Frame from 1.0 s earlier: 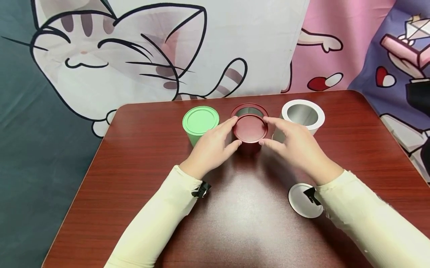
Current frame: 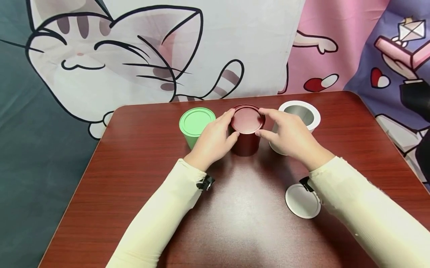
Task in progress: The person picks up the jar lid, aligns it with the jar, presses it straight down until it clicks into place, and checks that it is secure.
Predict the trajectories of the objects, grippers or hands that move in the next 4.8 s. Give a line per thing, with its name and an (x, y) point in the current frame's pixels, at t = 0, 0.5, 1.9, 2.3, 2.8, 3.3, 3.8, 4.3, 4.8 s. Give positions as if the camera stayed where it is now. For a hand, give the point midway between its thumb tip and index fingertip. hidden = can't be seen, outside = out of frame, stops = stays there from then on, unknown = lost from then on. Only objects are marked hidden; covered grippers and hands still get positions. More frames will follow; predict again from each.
left hand: (236, 121) (236, 116) (235, 115) (237, 115) (239, 117) (238, 126) (242, 142) (255, 161) (270, 175)
right hand: (258, 121) (258, 118) (257, 116) (256, 116) (255, 118) (263, 138) (269, 147) (275, 160) (281, 173)

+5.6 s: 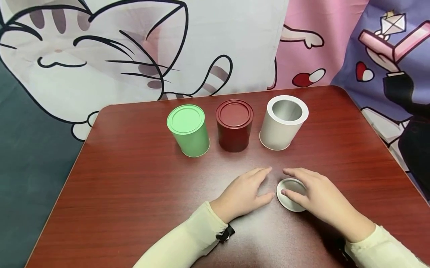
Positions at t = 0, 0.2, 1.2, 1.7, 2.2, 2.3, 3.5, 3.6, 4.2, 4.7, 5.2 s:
white round lid: (294, 195) (294, 195) (295, 193) (294, 194) (294, 194) (293, 193) (294, 172) (293, 171) (294, 152) (294, 140) (291, 127)
left hand: (273, 181) (276, 186) (283, 194) (284, 195) (283, 194) (283, 193) (282, 172) (281, 170) (281, 153) (282, 141) (279, 126)
right hand: (283, 182) (286, 185) (301, 196) (303, 198) (302, 197) (302, 196) (305, 178) (304, 177) (305, 159) (306, 146) (305, 133)

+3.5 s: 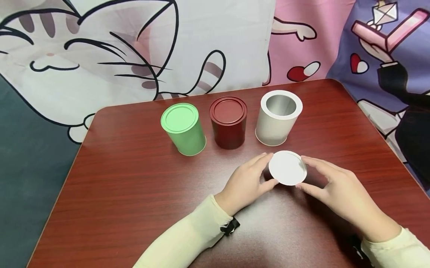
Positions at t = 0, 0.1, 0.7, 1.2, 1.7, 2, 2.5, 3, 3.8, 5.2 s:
white round lid: (288, 167) (287, 166) (287, 147) (286, 135) (283, 121) (282, 118) (283, 111) (284, 106) (282, 103) (280, 104)
left hand: (276, 168) (275, 166) (274, 148) (275, 136) (271, 121) (271, 118) (274, 111) (275, 107) (274, 102) (275, 100)
right hand: (300, 173) (298, 172) (299, 154) (299, 140) (297, 127) (296, 123) (295, 116) (295, 109) (295, 107) (292, 105)

